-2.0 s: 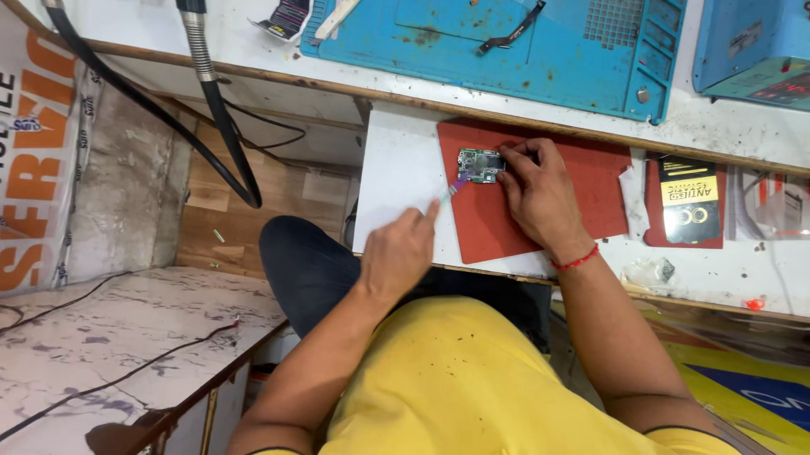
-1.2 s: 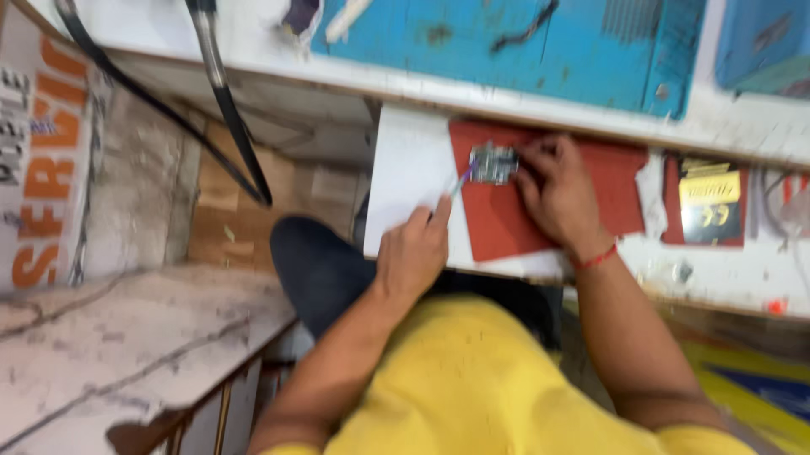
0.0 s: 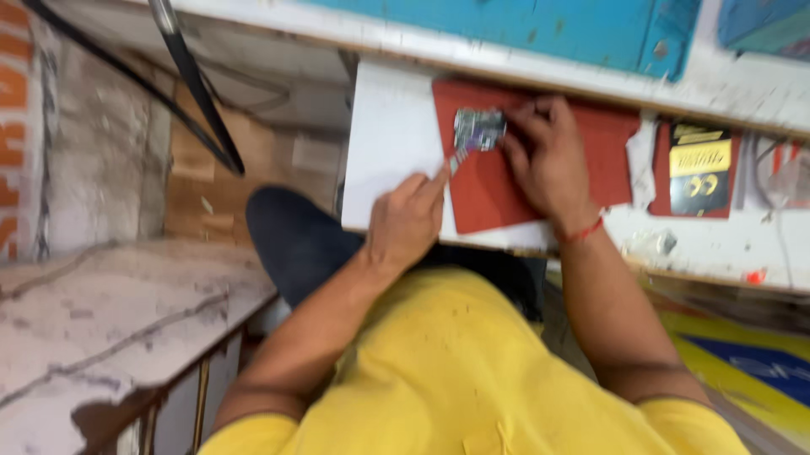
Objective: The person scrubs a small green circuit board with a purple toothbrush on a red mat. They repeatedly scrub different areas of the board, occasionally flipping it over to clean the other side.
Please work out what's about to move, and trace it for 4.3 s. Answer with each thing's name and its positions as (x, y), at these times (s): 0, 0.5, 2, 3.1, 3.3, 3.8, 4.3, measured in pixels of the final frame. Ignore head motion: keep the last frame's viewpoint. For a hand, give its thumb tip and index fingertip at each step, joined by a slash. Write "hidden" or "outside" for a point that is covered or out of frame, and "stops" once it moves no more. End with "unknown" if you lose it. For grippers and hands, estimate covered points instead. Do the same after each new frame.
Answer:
purple toothbrush: (457, 158) (520, 136) (492, 133) (483, 136) (470, 150) (480, 136) (473, 151)
left hand: (440, 190)/(449, 167) (483, 194)/(477, 179) (471, 168)/(453, 113) (460, 163)/(452, 113) (461, 164)/(454, 117) (461, 165)/(449, 118) (459, 164)/(445, 109)
right hand: (504, 133)/(511, 105) (512, 162)/(515, 127) (511, 175)/(483, 134) (512, 177)/(481, 130) (510, 179)/(477, 136) stops

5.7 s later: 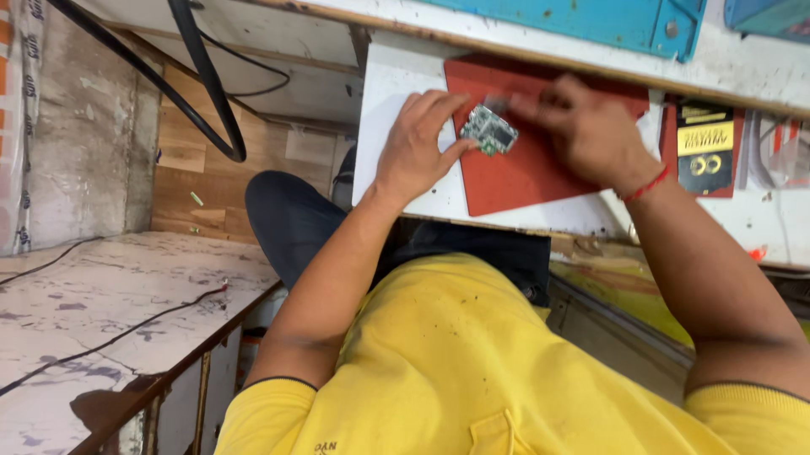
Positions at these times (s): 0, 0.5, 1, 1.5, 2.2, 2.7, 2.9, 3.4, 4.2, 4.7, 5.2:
small green circuit board: (490, 130) (496, 120) (493, 115) (491, 110) (492, 107) (489, 111) (494, 108) (485, 107) (490, 107) (486, 110) (485, 111)
purple toothbrush: (509, 105) (506, 140) (510, 111) (516, 107) (519, 95) (511, 94) (524, 88) (509, 102) (479, 127) (496, 121) (503, 101)
left hand: (474, 144)/(468, 95) (481, 146)/(482, 92) (492, 143)/(471, 104) (487, 139)/(470, 95) (487, 145)/(464, 105) (489, 145)/(469, 105) (490, 144)/(468, 106) (482, 145)/(456, 107) (472, 141)/(457, 101) (477, 145)/(460, 106) (481, 145)/(458, 108)
right hand: (554, 126)/(513, 107) (534, 179)/(511, 142) (532, 164)/(505, 118) (537, 157)/(512, 117) (541, 155)/(515, 112) (540, 141)/(515, 100) (545, 140)/(522, 97) (533, 151)/(511, 111) (523, 165)/(487, 126) (524, 162)/(497, 123) (531, 149)/(500, 111)

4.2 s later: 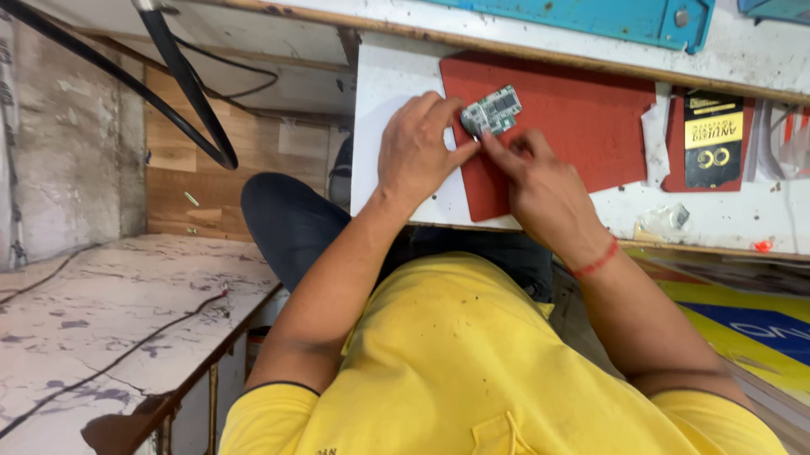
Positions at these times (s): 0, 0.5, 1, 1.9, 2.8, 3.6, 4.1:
small green circuit board: (492, 111) (488, 115) (487, 117) (497, 131) (505, 94) (490, 110) (490, 112)
purple toothbrush: (481, 131) (499, 125) (506, 105) (494, 146) (497, 109) (520, 93) (515, 101)
left hand: (475, 145)/(459, 106) (480, 150)/(463, 111) (484, 150)/(461, 114) (487, 165)/(466, 129) (491, 130)/(470, 101) (487, 143)/(465, 112) (489, 143)/(467, 112)
right hand: (527, 169)/(490, 130) (527, 166)/(500, 128) (535, 153)/(502, 115) (532, 180)/(504, 132) (536, 145)/(507, 104) (542, 148)/(519, 106) (544, 151)/(518, 111)

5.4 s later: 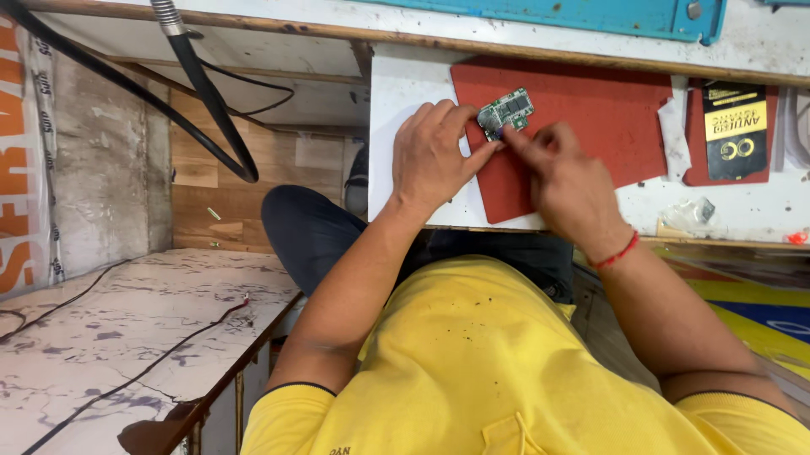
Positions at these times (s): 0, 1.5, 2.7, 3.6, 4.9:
purple toothbrush: (502, 130) (535, 105) (517, 123) (523, 107) (515, 120)
right hand: (542, 162)/(510, 125) (560, 158)/(530, 118) (551, 163)/(521, 126) (552, 154)/(521, 118) (552, 153)/(521, 117)

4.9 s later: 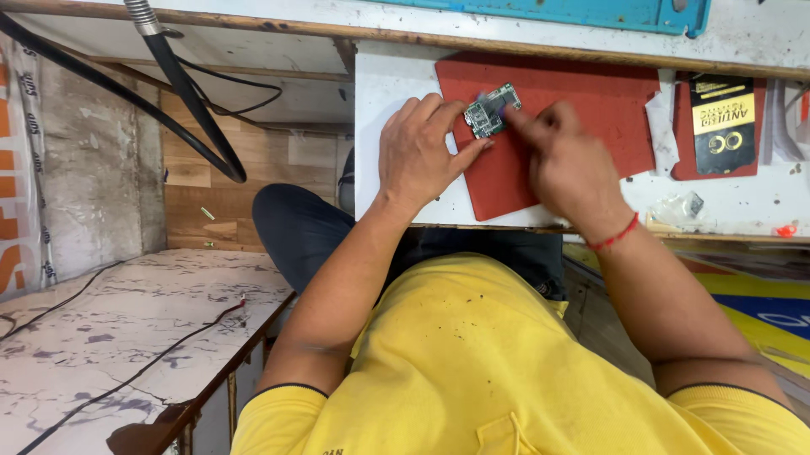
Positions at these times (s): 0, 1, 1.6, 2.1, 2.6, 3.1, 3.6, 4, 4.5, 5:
purple toothbrush: (502, 111) (501, 117) (497, 101) (509, 112) (502, 113) (509, 124) (495, 137) (504, 111) (500, 117) (505, 103)
left hand: (486, 145)/(464, 108) (484, 140)/(460, 104) (479, 148)/(463, 91) (476, 149)/(470, 96) stops
right hand: (540, 144)/(508, 108) (541, 151)/(512, 114) (544, 140)/(496, 117) (533, 166)/(504, 124) (531, 162)/(505, 123) (533, 165)/(507, 123) (519, 175)/(501, 131) (532, 160)/(506, 119) (534, 149)/(509, 109) (524, 137)/(511, 99)

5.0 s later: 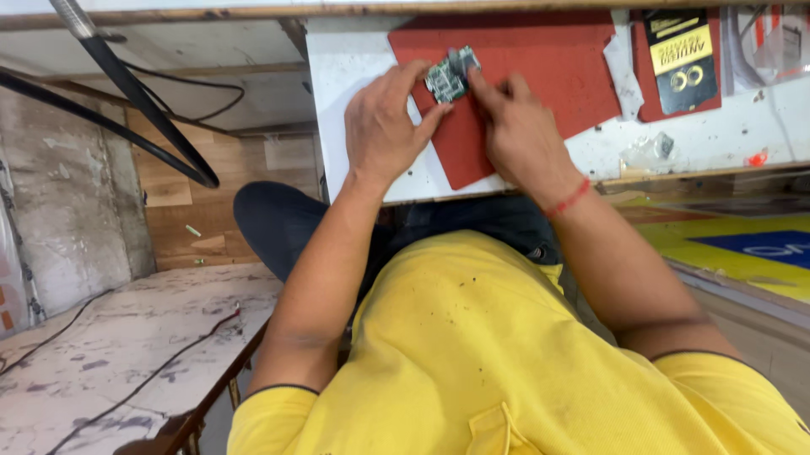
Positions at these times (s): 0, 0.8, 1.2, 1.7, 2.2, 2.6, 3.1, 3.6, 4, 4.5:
purple toothbrush: (466, 73) (465, 83) (450, 96) (450, 102) (452, 102) (467, 92) (449, 78) (437, 119) (449, 157) (408, 142)
left hand: (447, 111)/(426, 69) (450, 108)/(432, 61) (448, 106)/(427, 60) (447, 110)/(426, 65) (447, 109)/(427, 62) (447, 114)/(427, 66) (446, 108)/(424, 60) (441, 136)/(446, 130) (445, 163)/(449, 169) (400, 188)/(404, 156)
right hand: (489, 106)/(471, 69) (496, 114)/(463, 85) (493, 114)/(459, 83) (497, 121)/(462, 90) (498, 120)/(460, 90) (509, 122)/(474, 87) (486, 120)/(456, 82) (449, 164)/(439, 119) (466, 147)/(457, 115) (490, 105)/(478, 58)

